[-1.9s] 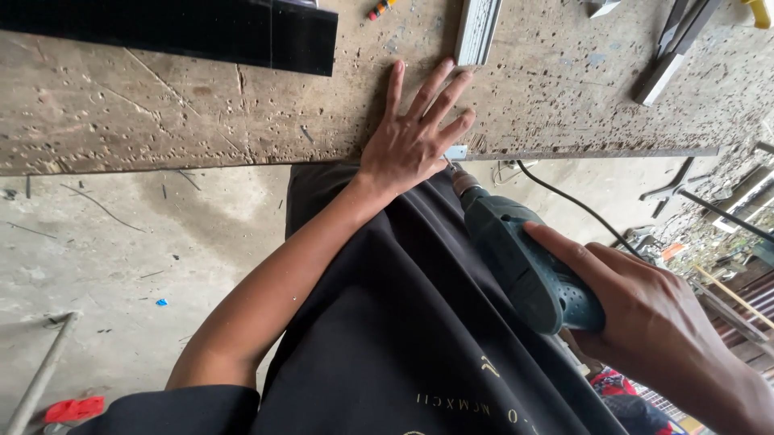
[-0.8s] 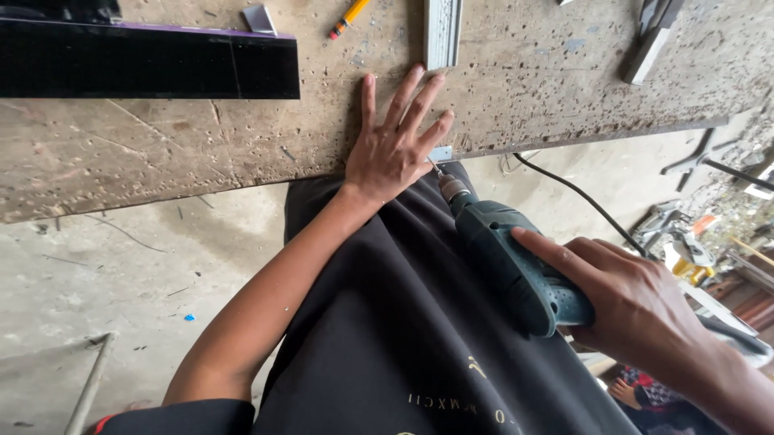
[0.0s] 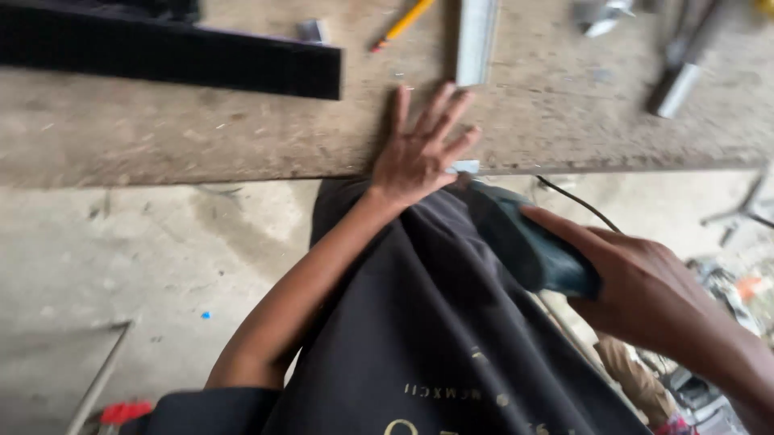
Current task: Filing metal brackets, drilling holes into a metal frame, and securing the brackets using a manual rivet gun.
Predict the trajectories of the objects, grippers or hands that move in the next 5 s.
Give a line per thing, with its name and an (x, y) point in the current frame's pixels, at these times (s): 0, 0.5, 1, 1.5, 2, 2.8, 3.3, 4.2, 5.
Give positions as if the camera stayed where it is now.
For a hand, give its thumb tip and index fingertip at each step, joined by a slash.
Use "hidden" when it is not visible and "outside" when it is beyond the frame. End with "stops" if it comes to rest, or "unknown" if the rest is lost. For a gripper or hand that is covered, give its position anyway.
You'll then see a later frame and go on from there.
teal electric drill: (522, 239) (696, 152) (670, 92) stops
small drilled aluminium bracket: (464, 167) (499, 162) (470, 216) (373, 221) (274, 141) (437, 77) (256, 53) (317, 62) (318, 63)
flat metal file: (677, 30) (677, 30) (677, 30) (677, 30) outside (449, 55) (617, 15) stops
left hand: (470, 179)/(478, 127) (490, 176)/(474, 156) (467, 223)/(475, 195) (360, 223)/(382, 197) (249, 146)/(304, 108) (443, 41)/(469, 16) (251, 47)/(275, 32) (307, 91)/(307, 29) (314, 81)/(307, 26)
right hand: (580, 297)/(523, 211) (714, 204)/(688, 180) (702, 146)/(754, 108) (531, 31)/outside outside (470, 157)/(467, 106) (537, 64)/outside (322, 64)/(354, 13) (317, 70)/(349, 21)

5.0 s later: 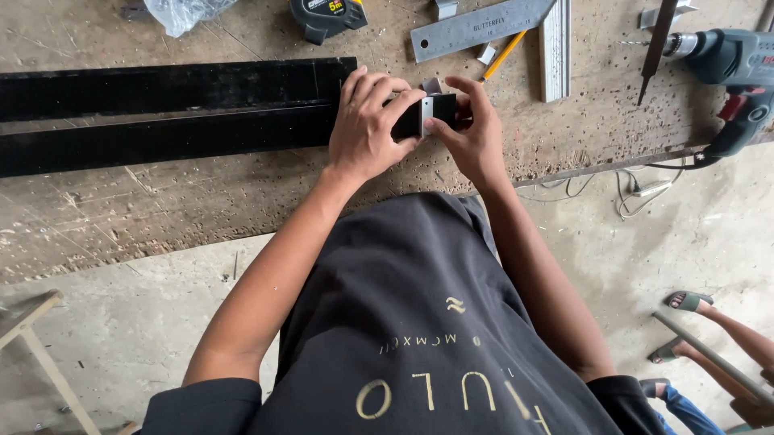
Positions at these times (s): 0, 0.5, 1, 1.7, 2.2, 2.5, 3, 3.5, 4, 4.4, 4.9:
small drilled aluminium bracket: (427, 116) (425, 115) (423, 115) (415, 158) (417, 120) (412, 131) (406, 161) (412, 147) (405, 135) (406, 149) (407, 156)
black aluminium frame bar: (224, 135) (224, 135) (224, 135) (224, 135) (224, 135) (147, 128) (153, 165) (99, 177) (47, 182) (180, 185) (180, 185)
left hand: (424, 130)/(419, 94) (425, 135)/(418, 84) (437, 131)/(416, 90) (413, 185)/(408, 133) (409, 170)/(406, 122) (414, 179)/(403, 137) (386, 200)/(387, 179) (397, 195)/(389, 144) (398, 155)/(394, 146) (401, 168)/(405, 132) (406, 177)/(403, 136)

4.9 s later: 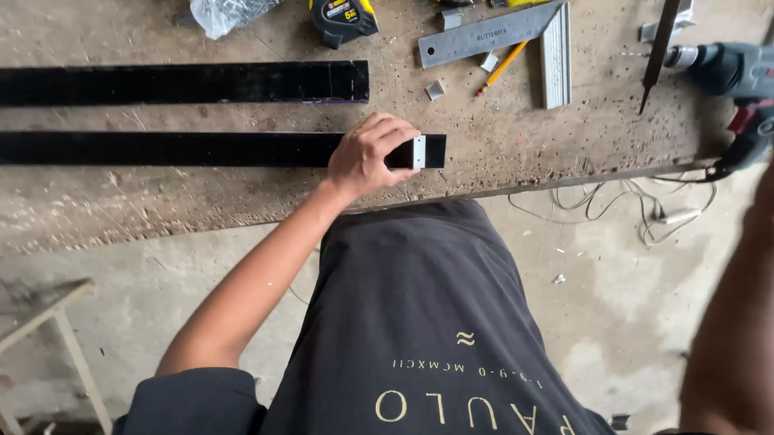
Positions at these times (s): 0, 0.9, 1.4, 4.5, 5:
teal electric drill: (740, 75) (728, 234) (721, 330) (677, 74) (695, 81)
flat metal file: (659, 43) (659, 43) (659, 43) (591, 213) (554, 36)

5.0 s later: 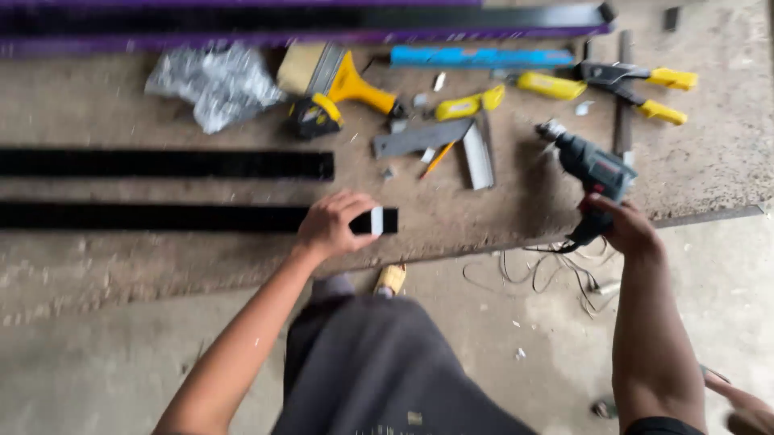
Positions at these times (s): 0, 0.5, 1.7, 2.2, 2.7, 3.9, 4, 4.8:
teal electric drill: (595, 172) (544, 275) (428, 255) (425, 239) (417, 228) (422, 232) (423, 232) (406, 235)
left hand: (375, 242)/(375, 216) (374, 237)/(368, 207) stops
right hand: (590, 204)/(591, 201) (543, 335)/(535, 314) (479, 308)/(455, 237) (474, 289)/(447, 221) (458, 266)/(432, 207) (470, 267)/(436, 208) (470, 267)/(436, 208) (466, 272)/(419, 213)

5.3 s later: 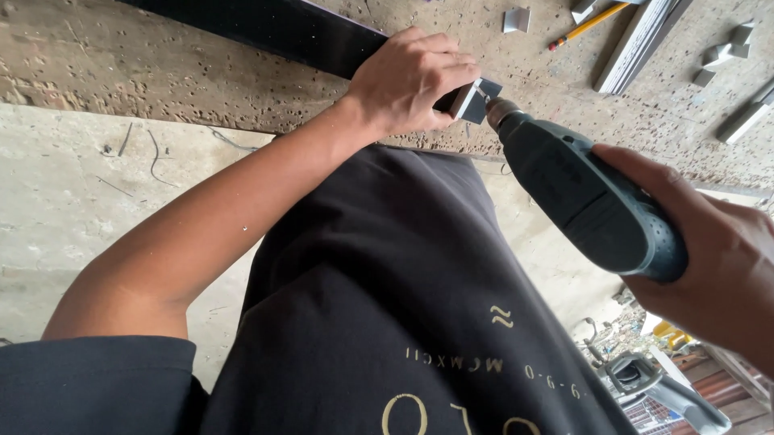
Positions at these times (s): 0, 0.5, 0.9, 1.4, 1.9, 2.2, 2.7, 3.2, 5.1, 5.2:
teal electric drill: (587, 197) (594, 196) (574, 202) (564, 207) (561, 203) (568, 198) (558, 179) (572, 172) (690, 210) (731, 198)
right hand: (636, 268)/(605, 155) (649, 268)/(613, 150) (643, 270)/(594, 152) (639, 268)/(587, 154) (652, 266)/(581, 152) (657, 247)/(582, 150) (635, 233)/(581, 128) (639, 245)/(593, 123) (699, 268)/(702, 217) (737, 262)/(693, 264)

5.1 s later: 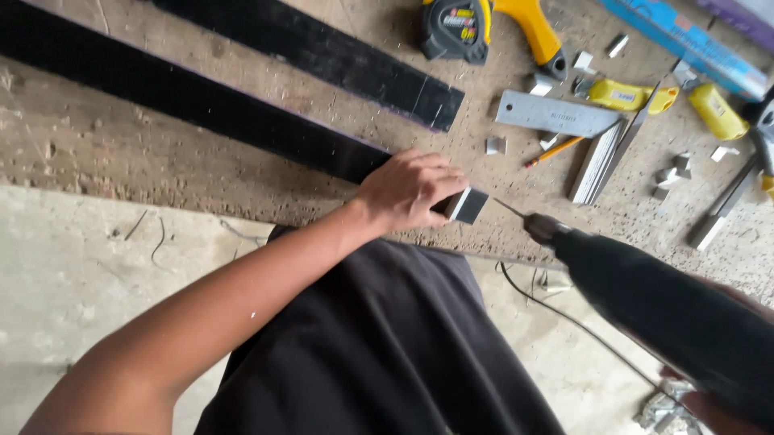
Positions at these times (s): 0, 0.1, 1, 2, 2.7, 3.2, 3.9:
teal electric drill: (665, 312) (707, 302) (694, 216) (679, 236) stops
small drilled aluminium bracket: (458, 203) (461, 208) (477, 199) (469, 202) (486, 212) (468, 200) hidden
yellow-handled rivet gun: (762, 139) (762, 139) (762, 139) (762, 139) outside (763, 148) (524, 199)
left hand: (444, 222)/(471, 180) (447, 226)/(473, 184) (470, 227)/(484, 181) (457, 220)/(477, 188) (479, 224)/(495, 192) (456, 222)/(473, 186) (539, 249)/(515, 146)
right hand: (687, 371)/(676, 318) (730, 368)/(689, 369) (677, 252)/(671, 245) (639, 156)/(640, 148) (758, 178)/outside outside (572, 219)/(595, 169)

